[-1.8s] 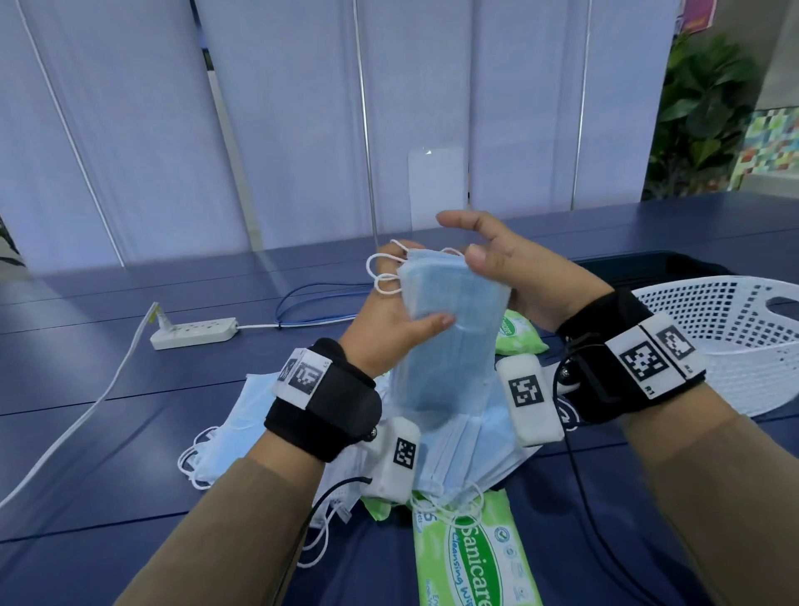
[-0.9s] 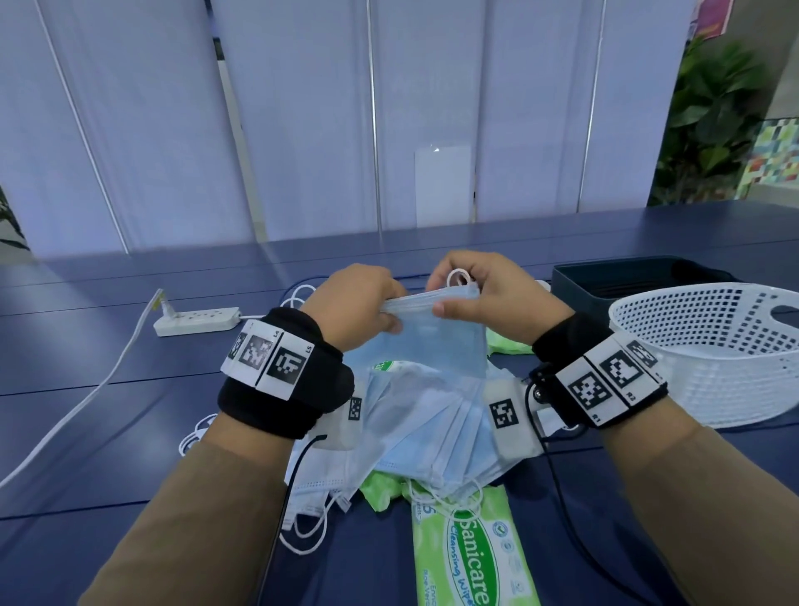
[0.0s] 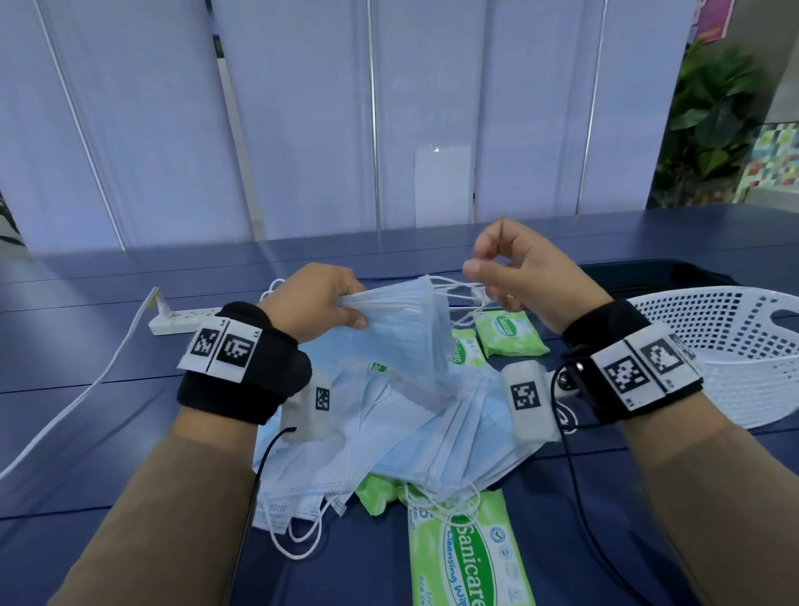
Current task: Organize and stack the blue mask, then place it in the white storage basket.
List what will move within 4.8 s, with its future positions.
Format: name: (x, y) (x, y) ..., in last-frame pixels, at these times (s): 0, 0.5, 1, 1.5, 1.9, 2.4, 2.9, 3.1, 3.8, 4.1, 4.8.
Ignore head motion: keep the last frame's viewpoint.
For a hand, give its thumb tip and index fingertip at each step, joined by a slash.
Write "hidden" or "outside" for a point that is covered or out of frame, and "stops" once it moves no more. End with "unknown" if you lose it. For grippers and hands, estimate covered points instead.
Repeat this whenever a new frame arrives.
stack of blue face masks: (393, 331) (388, 333) (394, 327) (399, 341) (402, 329) (401, 333) (390, 319) (388, 316) (380, 318) (384, 308) (386, 299)
left hand: (366, 324)/(367, 318) (358, 331)/(355, 321) (375, 314)/(384, 309) (380, 320)/(397, 317) (369, 318)/(374, 315) (368, 313)/(377, 310) (354, 311)/(365, 305) (358, 314)/(368, 309) (367, 306)/(369, 303) (366, 307)/(378, 303) (377, 309)/(390, 306)
right hand: (459, 268)/(479, 258) (447, 295)/(467, 305) (429, 264)/(443, 263) (390, 305)/(393, 309) (439, 240)/(446, 260) (407, 301)/(436, 284) (442, 259)/(452, 238) (452, 251)/(457, 224) (404, 323)/(402, 296) (435, 259)/(435, 241) (385, 317)/(411, 320)

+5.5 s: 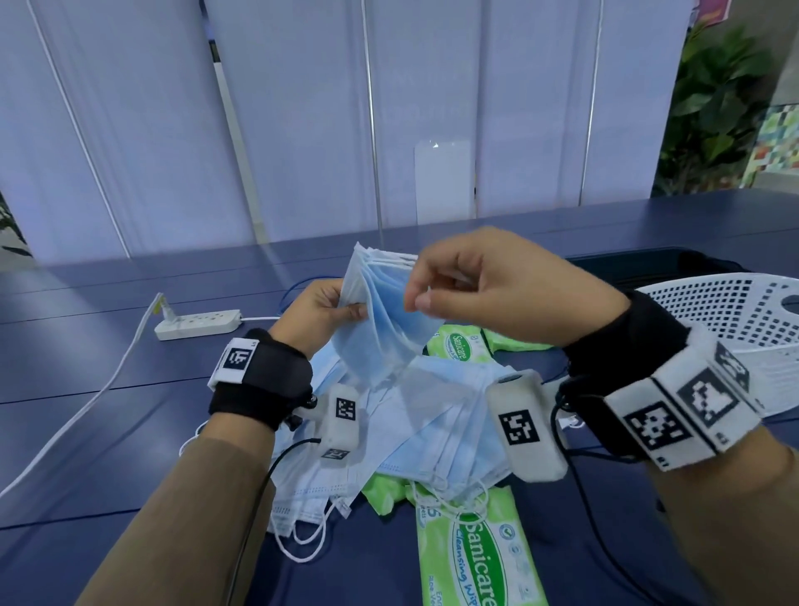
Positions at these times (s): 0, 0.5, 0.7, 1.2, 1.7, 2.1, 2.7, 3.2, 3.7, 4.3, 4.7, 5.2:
stack of blue face masks: (381, 312) (398, 302) (394, 308) (400, 313) (396, 310) (415, 310) (419, 317) (423, 343) (428, 336) (430, 317) (433, 349) (440, 289)
left hand: (375, 306)/(378, 304) (395, 300)/(405, 292) (398, 301)/(402, 295) (384, 307)/(383, 304) (390, 300)/(393, 292) (403, 298)/(404, 291) (401, 305)/(404, 306) (406, 322)/(400, 314) (387, 328)/(375, 288) (378, 298)/(399, 265) (384, 350)/(383, 331) (420, 310)/(418, 291)
right hand: (414, 299)/(414, 309) (384, 326)/(414, 337) (402, 315)/(410, 324) (490, 223)/(501, 211) (421, 264)/(439, 316) (434, 317)/(416, 295) (483, 280)/(478, 262) (458, 328)/(453, 314) (469, 328)/(464, 309) (484, 295)/(478, 268) (476, 347)/(463, 283) (488, 253)/(483, 253)

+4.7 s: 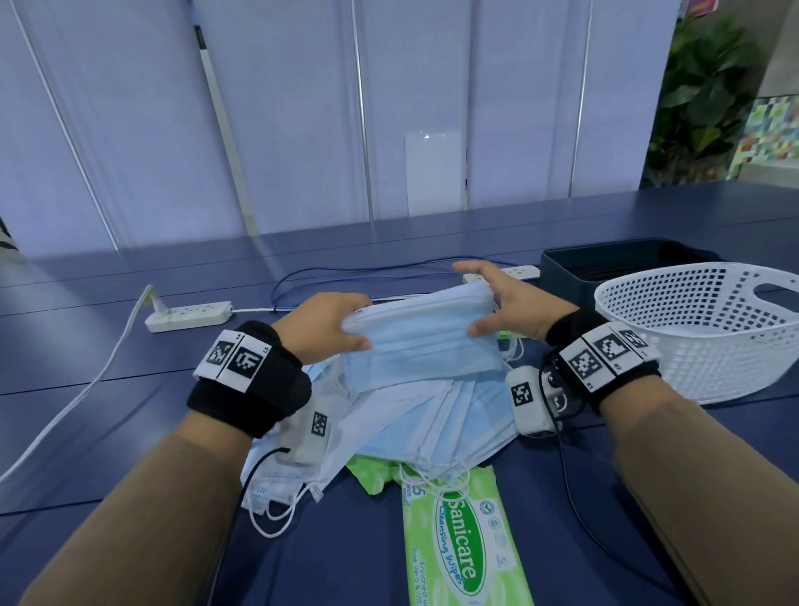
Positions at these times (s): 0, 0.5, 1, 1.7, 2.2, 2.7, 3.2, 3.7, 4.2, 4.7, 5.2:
stack of blue face masks: (421, 337) (427, 279) (531, 200) (654, 210) (699, 312) (698, 326) stops
stack of blue face masks: hidden hidden hidden hidden hidden hidden hidden (374, 397) (391, 328) (334, 330) (319, 258)
left hand: (373, 339)/(372, 321) (407, 299)/(406, 281) (497, 240)/(498, 244) (562, 227)/(561, 219) (639, 309)/(623, 315) (670, 362)/(625, 346) (520, 213)/(528, 217) (357, 354)/(367, 363) (407, 354)/(419, 303) (314, 305)/(307, 247) (307, 273)/(307, 213)
right hand: (463, 335)/(450, 273) (474, 244)/(468, 243) (595, 178)/(589, 187) (735, 193)/(729, 204) (746, 300)/(770, 289) (755, 297)/(775, 296) (555, 278)/(557, 284) (401, 371)/(443, 376) (422, 243)/(419, 265) (429, 364)/(446, 345) (443, 357)/(438, 345)

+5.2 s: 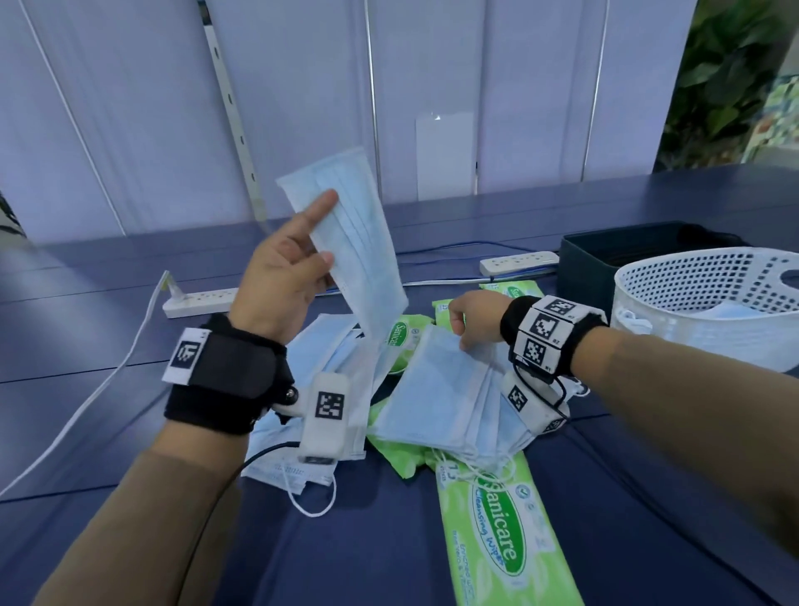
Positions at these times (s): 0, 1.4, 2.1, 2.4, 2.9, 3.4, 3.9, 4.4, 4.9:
stack of blue face masks: (350, 244) (395, 268) (329, 244) (354, 281) (370, 311) (377, 329) (402, 370) (413, 370) (389, 326)
blue face mask: hidden hidden (441, 368) (435, 369) (444, 366) (452, 360) (428, 321) (404, 199) (389, 320)
left hand: (337, 259)/(338, 197) (379, 254)/(385, 235) (308, 252)/(310, 200) (335, 267)/(338, 240) (354, 300)/(363, 271) (362, 315)/(381, 290) (373, 268)/(419, 319) (376, 288)/(428, 342) (371, 302)/(385, 296)
right hand: (466, 343)/(461, 331) (465, 257)/(464, 237) (469, 343)/(465, 318) (479, 335)/(480, 322) (470, 348)/(497, 333) (482, 319)/(487, 318) (429, 287)/(440, 286) (432, 175)/(434, 173) (399, 345)/(415, 342)

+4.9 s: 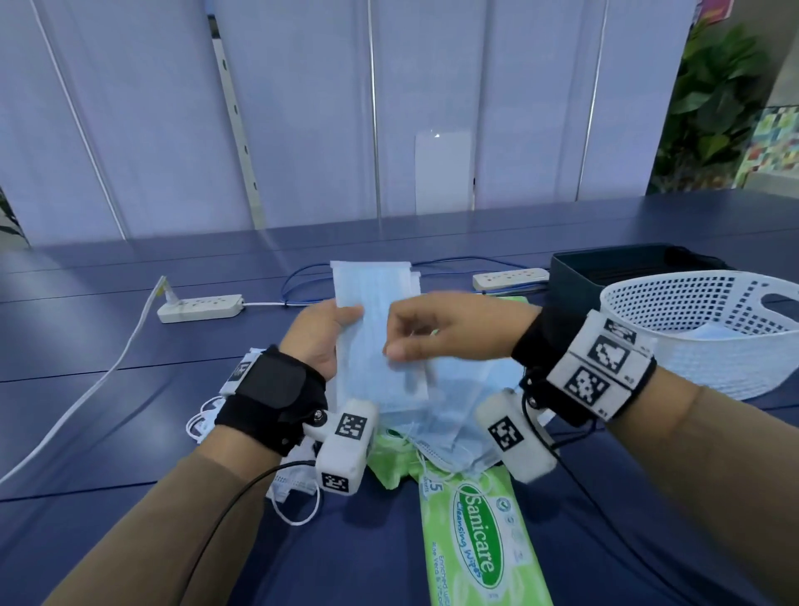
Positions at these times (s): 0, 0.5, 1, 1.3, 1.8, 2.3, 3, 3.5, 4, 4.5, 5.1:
stack of blue face masks: (378, 337) (307, 286) (336, 305) (382, 326) (310, 263) (365, 315) (392, 329) (334, 269) (362, 287) (377, 318) (388, 305)
blue face mask: (456, 406) (434, 396) (428, 334) (403, 316) hidden hidden hidden hidden hidden hidden hidden
blue face mask: hidden hidden (492, 415) (492, 415) (473, 419) (466, 426) (406, 318) hidden hidden hidden hidden
blue face mask: hidden hidden hidden hidden hidden hidden (476, 433) (469, 431) (463, 418) (478, 368) (381, 293)
left hand: (362, 313)/(377, 307) (296, 275)/(295, 242) (324, 303)/(345, 273) (374, 269)/(404, 293) (297, 264)/(297, 240) (351, 304)/(352, 261) (407, 279)/(413, 305) (327, 262)/(326, 232) (354, 284)/(355, 245) (371, 306)/(358, 244) (370, 270)/(404, 293)
right hand: (385, 356)/(402, 353) (454, 369)/(480, 349) (450, 276)/(453, 276) (402, 243)/(410, 244) (492, 367)/(519, 366) (508, 370)/(509, 362) (395, 229)/(397, 222) (494, 393)/(534, 383) (502, 391)/(507, 374) (488, 300)/(502, 297) (381, 369)/(389, 365)

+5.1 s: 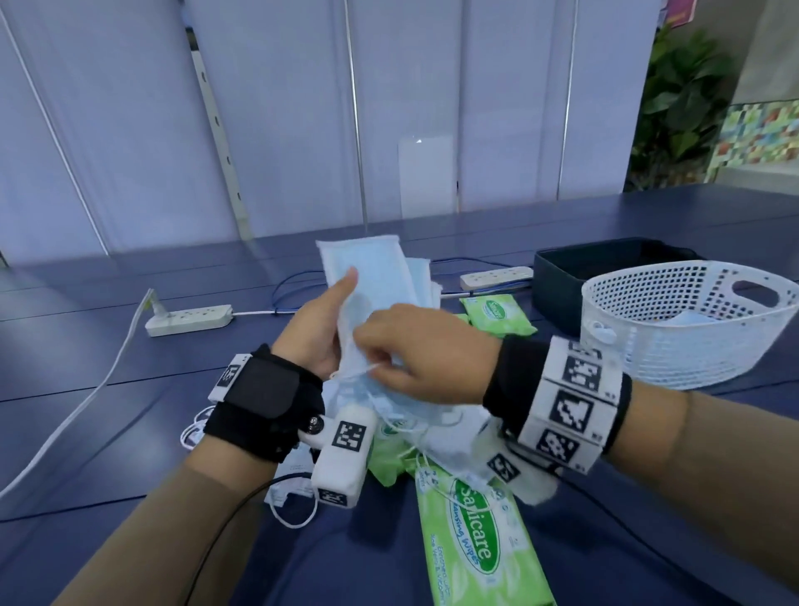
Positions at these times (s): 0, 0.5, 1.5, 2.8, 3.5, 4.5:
stack of blue face masks: (378, 306) (379, 320) (398, 348) (350, 317) (373, 304) (370, 311)
blue face mask: (459, 444) (459, 444) (452, 224) hidden hidden hidden
blue face mask: hidden hidden (495, 408) (489, 332) hidden hidden
left hand: (358, 273)/(393, 295) (363, 306)/(369, 287) (376, 316)/(393, 315) (336, 305)/(343, 268) (367, 292)/(366, 267) (315, 320)/(359, 331)
right hand: (373, 369)/(381, 364) (495, 350)/(515, 342) (468, 210)/(475, 209) (476, 275)/(476, 269) (389, 295)/(390, 306) (418, 264)/(421, 231)

